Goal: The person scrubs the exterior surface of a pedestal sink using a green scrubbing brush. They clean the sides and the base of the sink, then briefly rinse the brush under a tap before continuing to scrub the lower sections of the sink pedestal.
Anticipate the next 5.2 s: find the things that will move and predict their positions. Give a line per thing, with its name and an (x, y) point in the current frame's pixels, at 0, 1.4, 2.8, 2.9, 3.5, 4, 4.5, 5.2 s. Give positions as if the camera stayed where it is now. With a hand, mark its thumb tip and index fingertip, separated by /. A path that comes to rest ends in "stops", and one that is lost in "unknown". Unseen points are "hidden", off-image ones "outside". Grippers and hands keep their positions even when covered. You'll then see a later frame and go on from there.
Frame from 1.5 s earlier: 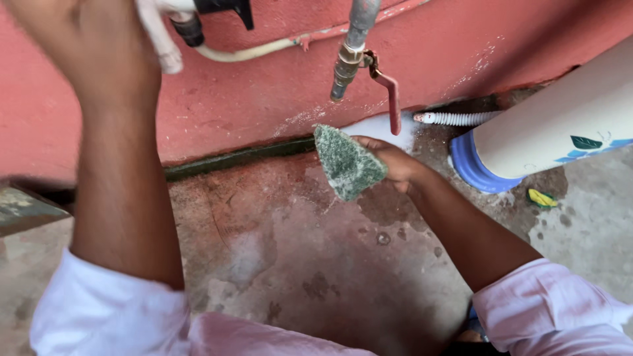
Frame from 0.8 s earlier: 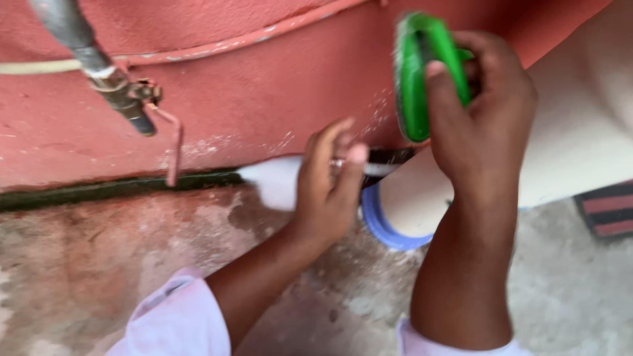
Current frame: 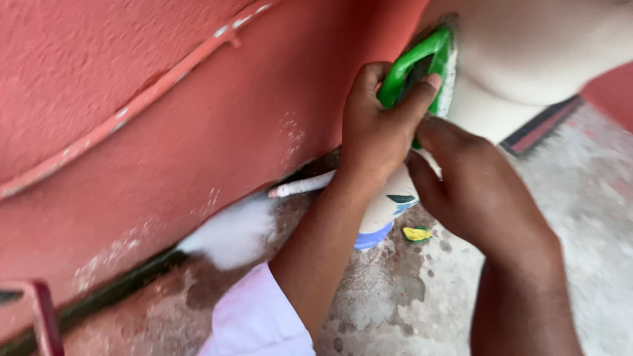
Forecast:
green scrubbing brush: (423, 77) (469, 127) (388, 156) (400, 154) (422, 151) (423, 119) (438, 116) (406, 129)
left hand: (433, 79)/(412, 75) (465, 161)/(440, 123) (406, 143)/(381, 132) (418, 144)/(395, 133) (435, 139)/(420, 135) (430, 112)/(415, 110) (444, 115)/(426, 113) (413, 121)/(393, 123)
right hand: (410, 167)/(406, 131) (564, 94)/(618, 66) outside/(620, 104) outside outside (529, 128)/(571, 113) (531, 131)/(553, 116) (509, 138)/(534, 130)

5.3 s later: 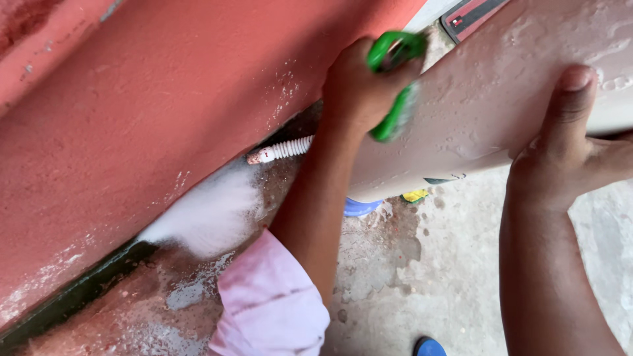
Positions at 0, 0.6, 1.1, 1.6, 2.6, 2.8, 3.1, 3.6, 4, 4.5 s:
green scrubbing brush: (399, 81) (430, 65) (396, 75) (382, 84) (400, 92) (399, 99) (403, 110) (425, 40) outside outside
left hand: (424, 63)/(396, 64) (442, 48)/(413, 47) (392, 43)/(393, 41) (374, 42)/(372, 65) (398, 61)/(379, 79) (406, 63)/(389, 79) (410, 75)/(404, 82) outside/(418, 21) outside outside
right hand: (575, 80)/(600, 67) (588, 76)/(587, 59) (583, 81)/(589, 49) (517, 111)/(568, 43) outside (631, 103)/outside (594, 101)/outside outside outside outside

